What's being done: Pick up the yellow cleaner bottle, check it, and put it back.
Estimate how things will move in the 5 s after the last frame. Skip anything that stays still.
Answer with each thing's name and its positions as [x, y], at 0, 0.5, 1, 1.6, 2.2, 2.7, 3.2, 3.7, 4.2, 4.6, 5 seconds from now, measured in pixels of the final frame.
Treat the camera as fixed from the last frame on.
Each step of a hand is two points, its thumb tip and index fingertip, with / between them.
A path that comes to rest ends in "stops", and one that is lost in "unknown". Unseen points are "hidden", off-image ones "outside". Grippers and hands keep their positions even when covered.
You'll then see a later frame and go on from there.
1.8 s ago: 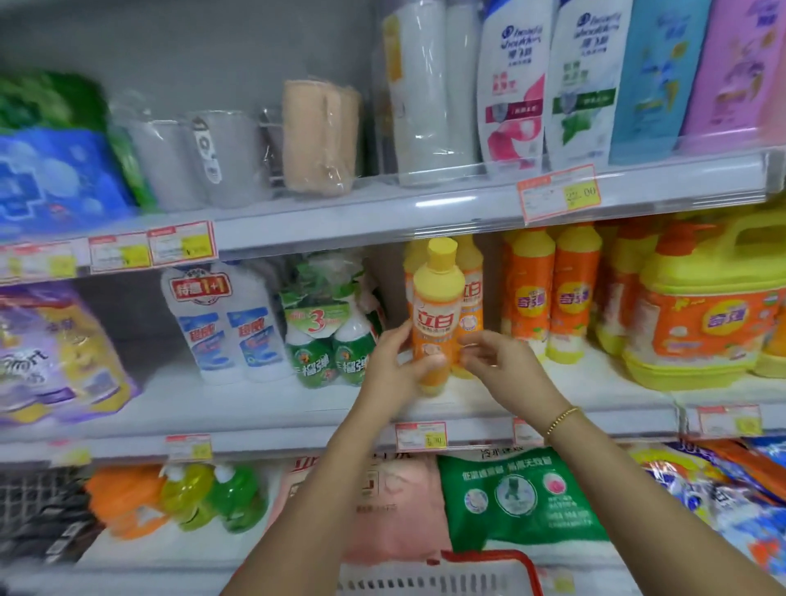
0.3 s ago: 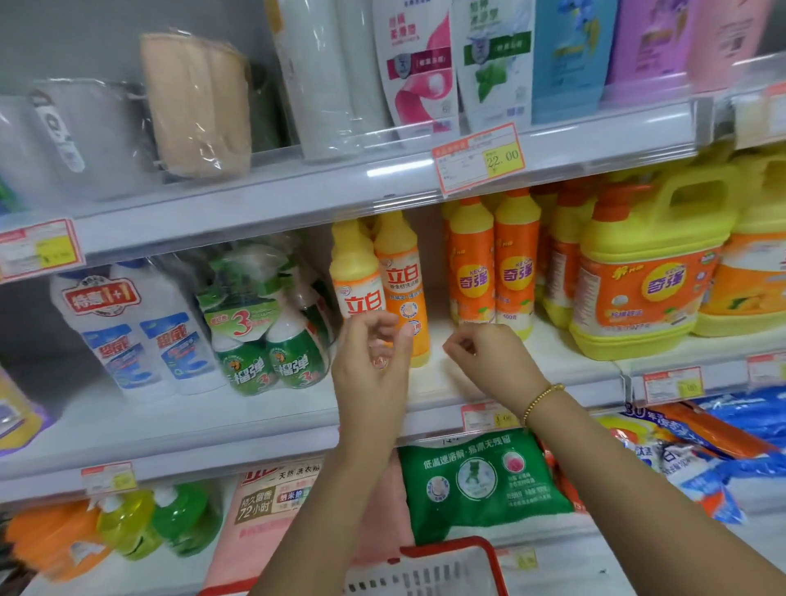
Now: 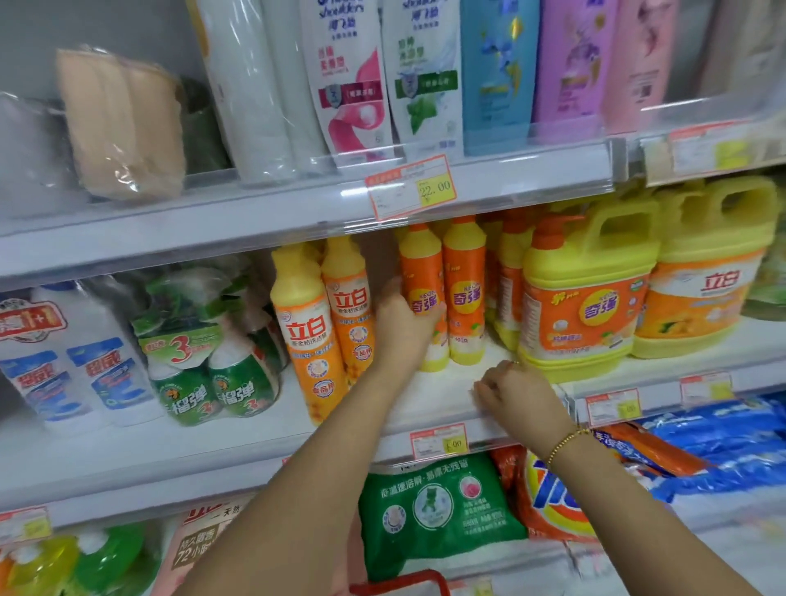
orange-capped yellow cleaner bottle: [424, 295] [438, 347] [325, 374] [284, 488] outside outside [585, 588] outside outside outside outside
left hand: [445, 306]/[412, 282] [468, 379]/[437, 327] [385, 379]/[323, 348] [313, 530]/[314, 382] [271, 444]/[327, 394] [305, 518]/[361, 430] outside/[548, 505] outside [570, 570]/[565, 557] [477, 347]/[456, 326] [493, 317]/[461, 295]
right hand: [478, 376]/[490, 388] [469, 407]/[475, 347] [414, 489]/[429, 360] outside/[380, 507] outside outside [568, 582]/[571, 495] outside outside [554, 390]/[547, 376] [538, 400]/[526, 388]

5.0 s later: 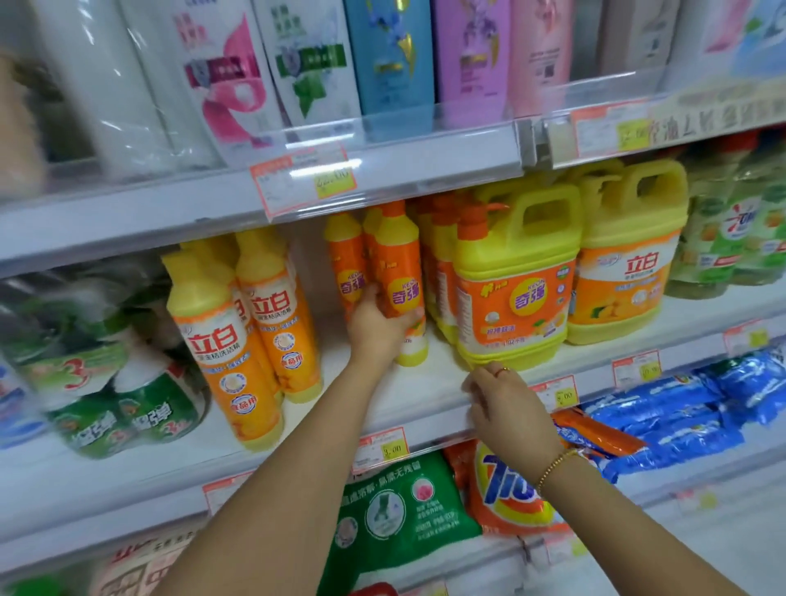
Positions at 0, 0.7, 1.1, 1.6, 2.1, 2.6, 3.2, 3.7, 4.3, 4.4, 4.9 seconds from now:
orange-capped yellow cleaner bottle: [400, 283] [388, 325] [266, 368] [257, 472] [353, 534] [444, 498] outside outside stops
left hand: [430, 313]/[398, 292] [432, 395]/[363, 323] [262, 418]/[285, 331] [199, 460]/[234, 365] [244, 439]/[321, 424] [475, 558]/[427, 471] outside outside [372, 350]/[363, 331] [364, 323]/[340, 302] [372, 296]/[341, 286]
right hand: [477, 395]/[466, 384] [412, 473]/[430, 343] [332, 567]/[386, 442] outside/[301, 552] outside [444, 576]/[432, 466] outside/[536, 592] outside [443, 370]/[444, 361] [432, 367]/[439, 368] [429, 374]/[436, 392]

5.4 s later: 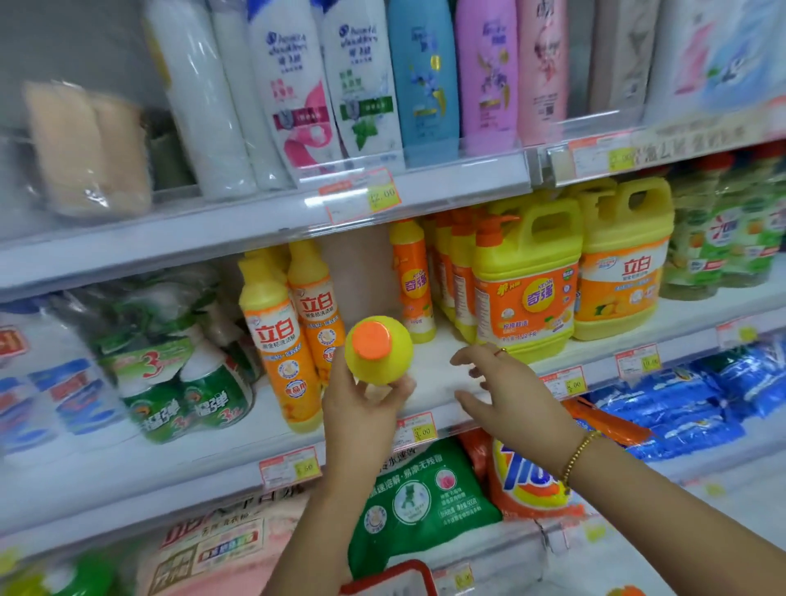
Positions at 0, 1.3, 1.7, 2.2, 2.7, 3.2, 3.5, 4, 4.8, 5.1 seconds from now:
orange-capped yellow cleaner bottle: [378, 353] [354, 443] [435, 478] [497, 529] outside outside stops
orange-capped yellow cleaner bottle: [413, 278] [413, 278] [413, 278] [413, 278] [413, 278] [413, 278] [413, 278] [413, 271] [456, 319] [359, 296]
left hand: [412, 380]/[376, 345] [370, 409]/[353, 396] [369, 389]/[400, 413] [524, 539]/[499, 460] outside/[512, 574] outside/[508, 591] [500, 586]/[501, 560] [431, 307]/[407, 302] [474, 361]/[438, 311] [414, 310]/[364, 279]
right hand: [453, 389]/[446, 356] [364, 595]/[388, 479] [473, 507]/[432, 520] [574, 548]/[567, 553] outside outside [526, 529]/[529, 533] [472, 369]/[476, 381] [477, 402]/[476, 348] [441, 421]/[477, 331]

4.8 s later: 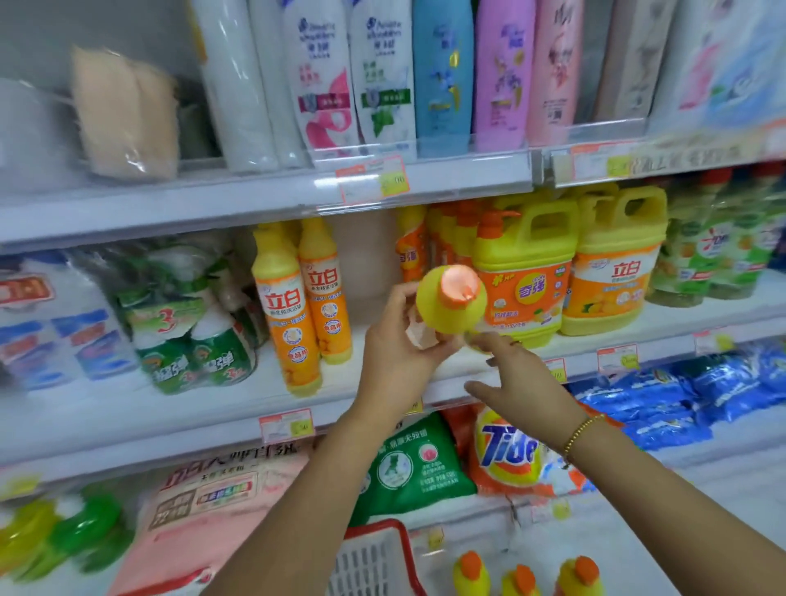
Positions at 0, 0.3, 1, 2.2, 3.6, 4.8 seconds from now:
orange-capped yellow cleaner bottle: [450, 301] [366, 271] [325, 296] [405, 464] [542, 556] [539, 553]
left hand: [462, 341]/[434, 292] [412, 287]/[370, 256] [315, 323]/[336, 259] [326, 358]/[351, 356] [549, 573]/[550, 527] [430, 290]/[419, 286]
right hand: [462, 379]/[466, 331] [427, 387]/[466, 312] [462, 383]/[401, 366] [419, 453]/[368, 491] [580, 553]/[575, 546] [461, 359]/[466, 368]

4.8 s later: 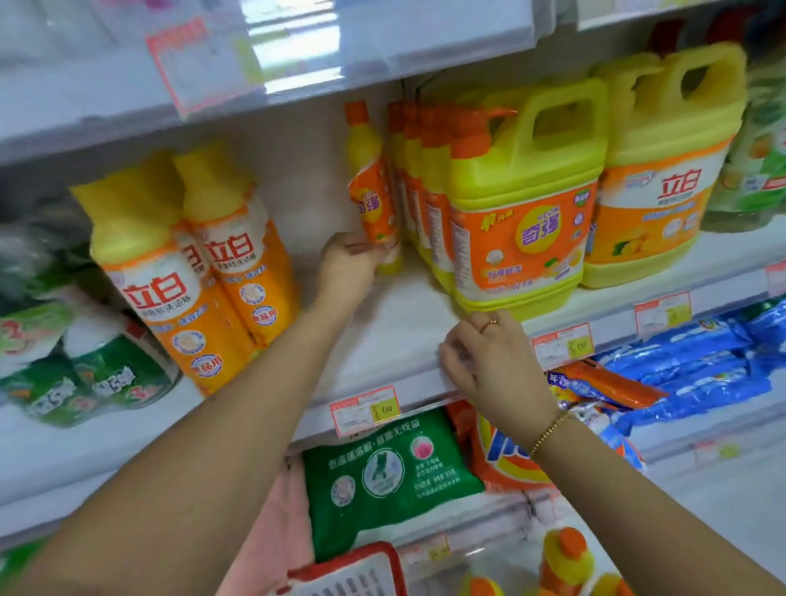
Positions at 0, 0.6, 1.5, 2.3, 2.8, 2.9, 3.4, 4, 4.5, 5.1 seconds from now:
orange-capped yellow bottle with loose label: [372, 190] [376, 211] [250, 506] outside outside outside outside outside outside outside
left hand: [397, 248]/[383, 244] [409, 235]/[374, 225] outside outside outside outside outside outside outside outside/[482, 571]
right hand: [447, 342]/[455, 352] [458, 360]/[446, 345] outside unknown

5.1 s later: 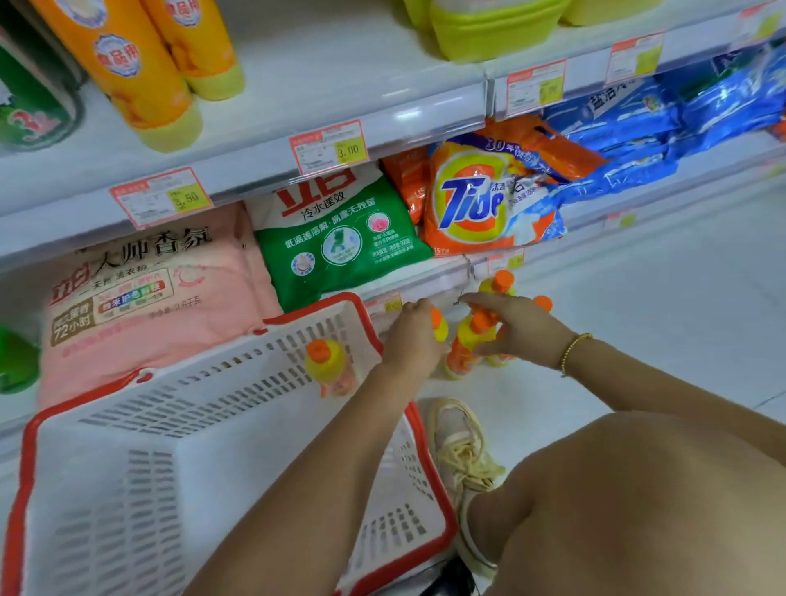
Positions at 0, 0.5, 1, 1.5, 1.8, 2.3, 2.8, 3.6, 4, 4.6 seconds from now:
orange-capped yellow cleaner bottle: [470, 340] [480, 340] [556, 53] outside outside outside outside outside stops
orange-capped yellow cleaner bottle: [435, 329] [437, 336] outside outside outside outside outside outside stops
left hand: [449, 343]/[430, 308] [452, 339]/[433, 304] [397, 7]/outside outside outside [339, 42]/outside outside [399, 101]/[394, 154] [498, 316]/[483, 277] [496, 325]/[493, 296]
right hand: [475, 354]/[463, 301] [473, 355]/[484, 313] [515, 128]/outside outside outside [362, 56]/outside [330, 1]/outside [491, 25]/[509, 69] [564, 322]/[556, 289] [523, 331]/[543, 300]

